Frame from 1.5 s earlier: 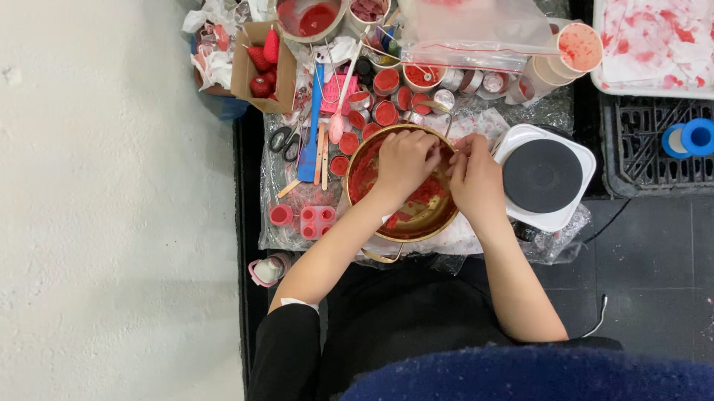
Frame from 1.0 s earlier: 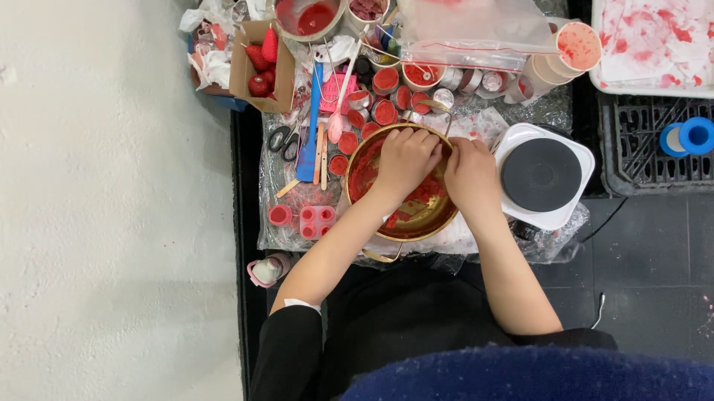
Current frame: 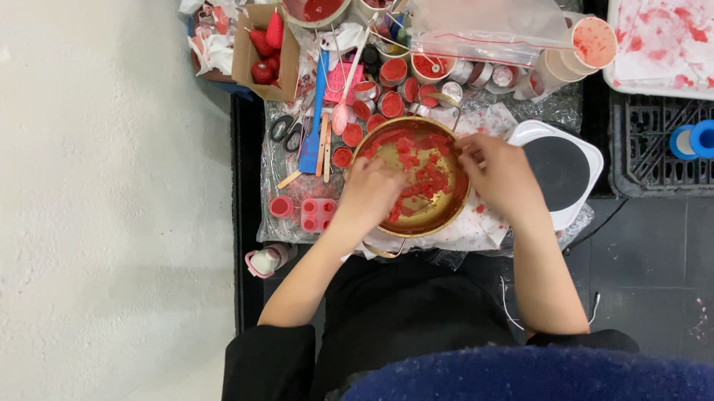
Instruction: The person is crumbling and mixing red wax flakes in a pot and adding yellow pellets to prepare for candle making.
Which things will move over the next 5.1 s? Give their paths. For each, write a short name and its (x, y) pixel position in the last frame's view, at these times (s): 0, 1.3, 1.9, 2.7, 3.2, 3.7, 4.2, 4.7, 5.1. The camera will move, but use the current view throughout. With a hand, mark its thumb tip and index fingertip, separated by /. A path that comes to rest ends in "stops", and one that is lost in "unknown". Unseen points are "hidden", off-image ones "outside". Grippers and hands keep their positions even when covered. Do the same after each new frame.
left hand: (399, 186)/(406, 181) (325, 165)/(370, 134) (319, 156)/(369, 130) (309, 151)/(370, 130) (304, 154)/(367, 131) (304, 155)/(366, 130) (359, 156)/(371, 143) (371, 177)/(365, 148) (360, 168)/(356, 135)
right hand: (462, 157)/(458, 143) (374, 208)/(378, 195) (374, 202)/(375, 188) (365, 186)/(365, 167) (364, 179)/(363, 172) (365, 176)/(366, 168) (404, 174)/(398, 159) (422, 171)/(418, 156) (424, 172)/(422, 159)

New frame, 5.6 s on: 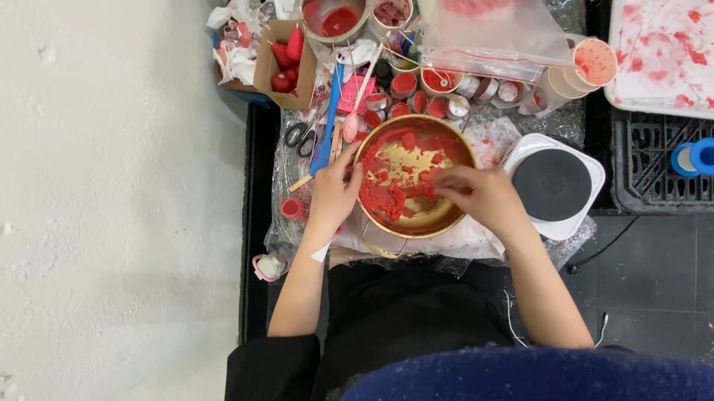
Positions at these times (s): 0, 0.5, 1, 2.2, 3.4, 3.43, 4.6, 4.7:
gold two-handled pot: (415, 176) (435, 166) (439, 162) (455, 168) (567, 179) stops
zip bag of red wax flakes: (491, 32) (491, 32) (491, 32) (491, 32) (491, 32) (491, 32) (489, 12) (490, 14)
left hand: (361, 165)/(358, 143) (369, 149)/(368, 127) (368, 145)/(399, 134) (406, 191)/(405, 166) (415, 152)/(417, 154) (420, 154)/(420, 157) (450, 107)/(445, 104) (446, 107)/(445, 104)
right hand: (441, 192)/(437, 179) (489, 156)/(507, 120) (515, 146)/(495, 122) (543, 153)/(528, 115) (603, 177)/(601, 148) (600, 178)/(598, 147) (504, 68)/(505, 54) (506, 50)/(506, 45)

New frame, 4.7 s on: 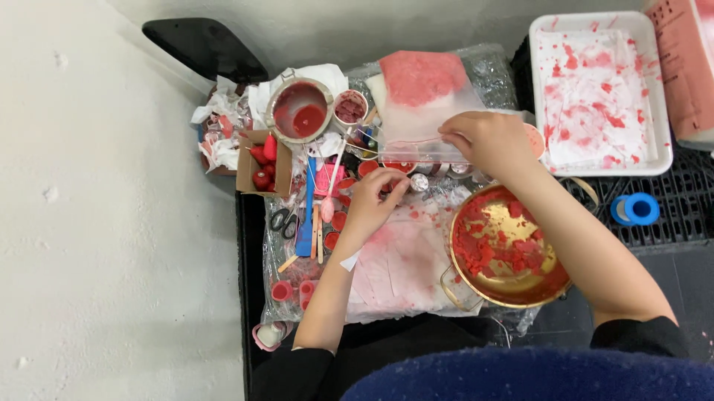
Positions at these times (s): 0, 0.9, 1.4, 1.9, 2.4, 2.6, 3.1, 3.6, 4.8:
zip bag of red wax flakes: (431, 105) (455, 75) (491, 190) (451, 176) (333, 192) (322, 182) (339, 170) (402, 163) (504, 201)
long-handled pink spoon: (335, 175) (335, 175) (335, 175) (335, 175) hidden hidden hidden (563, 176) (533, 220)
left hand: (406, 184)/(405, 180) (392, 133)/(407, 134) (371, 153)/(447, 153) (368, 180)/(367, 153) (252, 209)/(260, 188) (245, 212)/(253, 194) (253, 201)/(269, 179) (316, 168)/(327, 154) (423, 176)/(414, 147)
right hand: (447, 136)/(447, 131) (486, 26)/(501, 35) (581, 114)/(590, 104) (598, 129)/(576, 116) (381, 160)/(374, 148) (344, 152)/(339, 147) (424, 162)/(414, 142) (608, 203)/(614, 201) (582, 223)/(569, 222)

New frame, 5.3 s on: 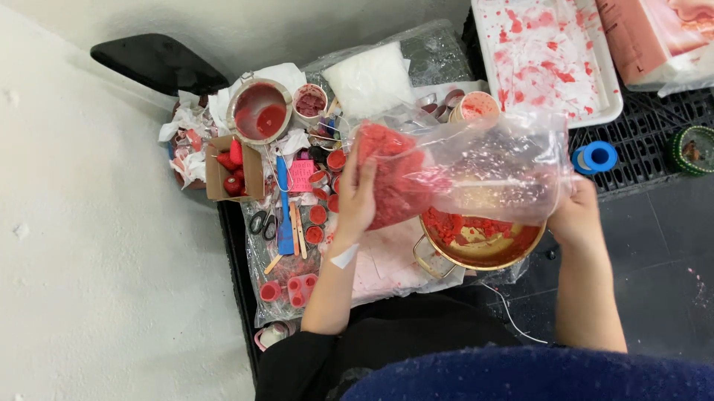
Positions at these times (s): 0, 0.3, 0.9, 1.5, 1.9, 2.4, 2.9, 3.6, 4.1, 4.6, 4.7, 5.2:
zip bag of red wax flakes: (457, 169) (425, 177) (412, 171) (458, 173) (433, 179) (405, 171) (444, 177) (423, 175) (411, 171) (452, 178) (455, 181) (439, 172)
long-handled pink spoon: (491, 182) (562, 194) (593, 210) (484, 195) (522, 189) (585, 210) (468, 192) (520, 195) (589, 211) (465, 190) (461, 188) (484, 188)
left hand: (371, 159)/(363, 132) (341, 155)/(336, 128) (330, 150)/(325, 120) (380, 155)/(374, 123) (349, 160)/(341, 130) (320, 153)/(314, 124) (359, 155)/(355, 126) (340, 154)/(333, 123) (326, 148)/(321, 118) (360, 151)/(357, 121) (363, 152)/(360, 123) (347, 150)/(340, 120)
right hand: (541, 175)/(529, 181) (619, 187)/(593, 200) (638, 212)/(620, 219) (518, 200)/(508, 202) (572, 182)/(557, 187) (629, 225)/(620, 227) (504, 196)/(497, 193) (562, 192)/(549, 193) (637, 219)/(623, 224) (495, 200)/(491, 196) (492, 191)/(488, 182) (530, 184)/(517, 180)

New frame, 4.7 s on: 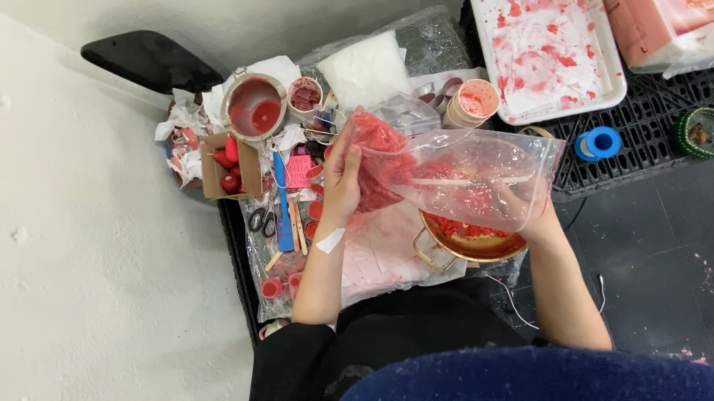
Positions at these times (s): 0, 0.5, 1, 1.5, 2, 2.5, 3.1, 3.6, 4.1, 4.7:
zip bag of red wax flakes: (451, 173) (435, 164) (396, 161) (405, 161) (451, 157) (461, 174) (419, 158) (389, 149) (428, 155) (415, 151)
long-handled pink spoon: (457, 180) (481, 179) (571, 186) (545, 184) (457, 182) (463, 181) (525, 175) (587, 191) (514, 176) (513, 172)
left hand: (356, 146)/(352, 117) (340, 146)/(331, 114) (296, 146)/(289, 118) (308, 143)/(303, 112) (353, 139)/(350, 109) (366, 145)/(360, 112) (312, 138)/(311, 110) (283, 140)/(284, 111) (324, 139)/(324, 110) (320, 137)/(317, 108)
right hand: (490, 182)/(486, 172) (529, 173)/(515, 170) (615, 189)/(601, 195) (590, 191)/(580, 193) (502, 190)/(492, 190) (496, 176)/(489, 175) (571, 177)/(555, 183) (631, 204)/(617, 206) (551, 193)/(538, 195) (556, 174)/(543, 176)

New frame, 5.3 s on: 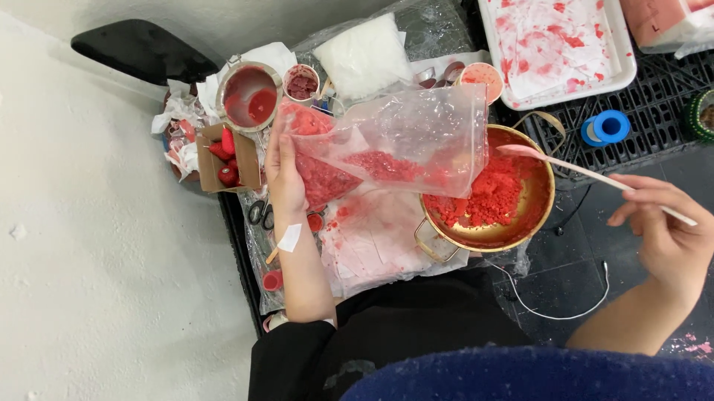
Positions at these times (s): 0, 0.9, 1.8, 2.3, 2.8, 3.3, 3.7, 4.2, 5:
zip bag of red wax flakes: (386, 145) (433, 152) (394, 150) (391, 147) (393, 147) (446, 163) (449, 161) (413, 158) (365, 137)
long-handled pink spoon: (597, 176) (468, 166) (593, 184) (585, 184) (577, 184) (494, 186) (476, 180) (542, 176) (534, 199)
left hand: (284, 135)/(283, 110) (334, 134)/(331, 107) (292, 135)/(288, 107) (290, 133)/(288, 105) (290, 133)/(289, 109) (338, 139)/(340, 110) (346, 142)/(347, 117) (311, 141)/(310, 114) (264, 143)/(269, 121)
right hand: (644, 192)/(627, 196) (505, 165)/(494, 171) (645, 189)/(629, 189) (621, 193)/(607, 194) (614, 188)/(601, 187) (538, 199)/(529, 192) (525, 183)/(515, 183) (589, 174)/(573, 185) (575, 214)/(562, 206)

